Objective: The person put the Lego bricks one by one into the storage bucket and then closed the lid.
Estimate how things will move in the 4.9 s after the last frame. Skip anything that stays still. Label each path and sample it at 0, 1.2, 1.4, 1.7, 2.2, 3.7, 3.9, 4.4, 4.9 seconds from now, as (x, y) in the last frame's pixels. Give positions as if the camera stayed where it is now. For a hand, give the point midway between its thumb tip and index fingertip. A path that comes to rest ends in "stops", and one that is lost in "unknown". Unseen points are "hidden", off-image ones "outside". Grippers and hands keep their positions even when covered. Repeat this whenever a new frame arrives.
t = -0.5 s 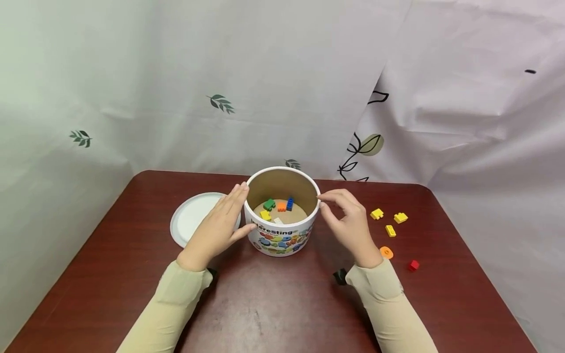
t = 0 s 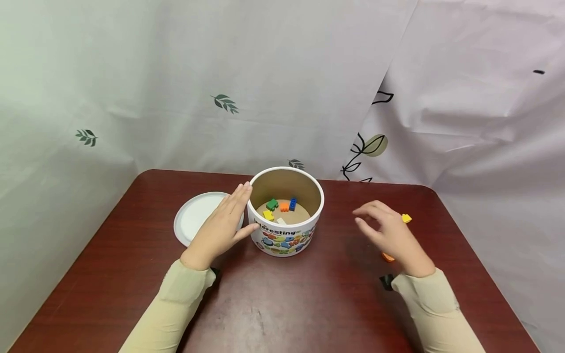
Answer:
red Lego brick: hidden (418, 270) (417, 269) (415, 265) (403, 251) (336, 209) (329, 202) (309, 190) (276, 211)
right hand: (354, 220) (418, 275) (417, 274) (415, 270) (401, 256) (334, 212) (327, 206) (308, 194) (304, 188)

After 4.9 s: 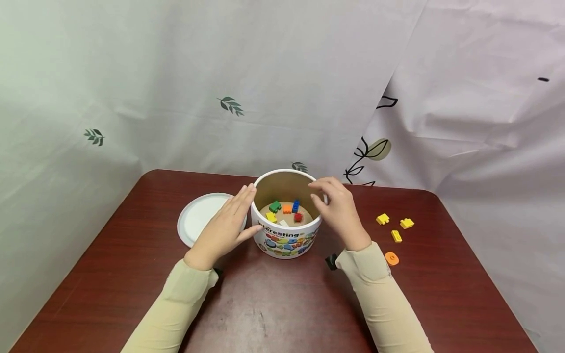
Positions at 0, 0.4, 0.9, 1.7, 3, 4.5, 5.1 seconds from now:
orange oval Lego piece: (391, 258) (391, 258) (391, 258) (391, 258) (387, 256) (369, 229) (349, 218)
right hand: (307, 191) (313, 195) (334, 211) (382, 237) (386, 260) (368, 230) (345, 222)

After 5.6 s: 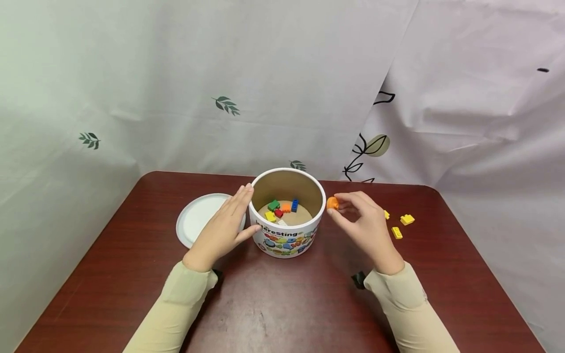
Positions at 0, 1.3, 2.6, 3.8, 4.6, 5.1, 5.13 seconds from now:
narrow yellow Lego brick: (397, 232) (397, 232) (397, 232) (395, 231) (389, 226) (381, 216) (380, 215)
right hand: (328, 207) (307, 187) (384, 216) (394, 234) (386, 229) (379, 218) (379, 217)

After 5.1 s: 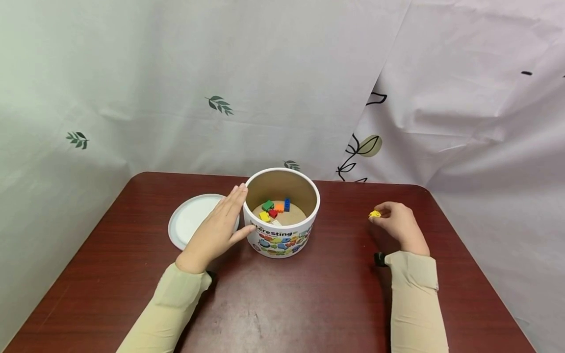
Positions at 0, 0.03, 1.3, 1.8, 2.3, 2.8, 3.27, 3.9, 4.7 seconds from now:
narrow yellow Lego brick: (374, 215) (373, 214) (342, 195) (333, 192) (313, 189) (282, 217) stops
right hand: (372, 216) (372, 215) (339, 194) (330, 192) (310, 191) (304, 187) (324, 184) (376, 196) (375, 215)

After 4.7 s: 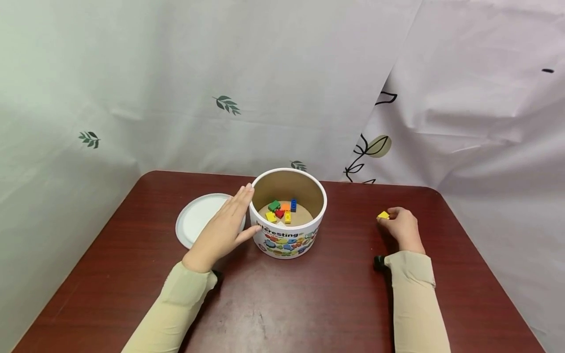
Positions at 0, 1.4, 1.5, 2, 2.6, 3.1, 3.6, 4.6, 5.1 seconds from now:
yellow stepped Lego brick: (383, 216) (380, 214) (379, 212) (374, 207) (366, 195) (357, 189) (342, 190) hidden hidden
right hand: (384, 217) (381, 217) (379, 216) (374, 208) (365, 196) (356, 192) (339, 192) (320, 198) (343, 193)

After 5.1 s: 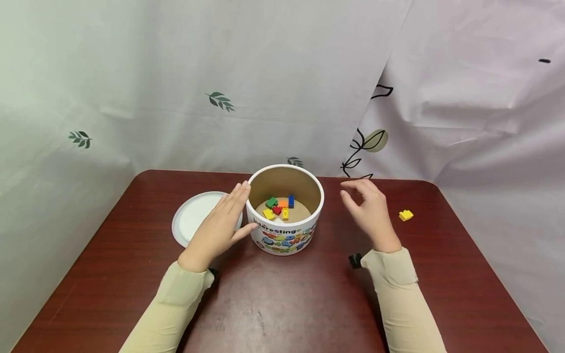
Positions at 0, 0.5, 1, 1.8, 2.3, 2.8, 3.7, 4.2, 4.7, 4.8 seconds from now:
yellow stepped Lego brick: (406, 215) hidden hidden (405, 213) (405, 214) (405, 215) (388, 198) (371, 190) (350, 181) (344, 181)
right hand: (340, 189) (370, 190) (392, 197) (406, 215) (409, 217) (408, 218) (389, 202) (371, 192) (351, 184) (344, 184)

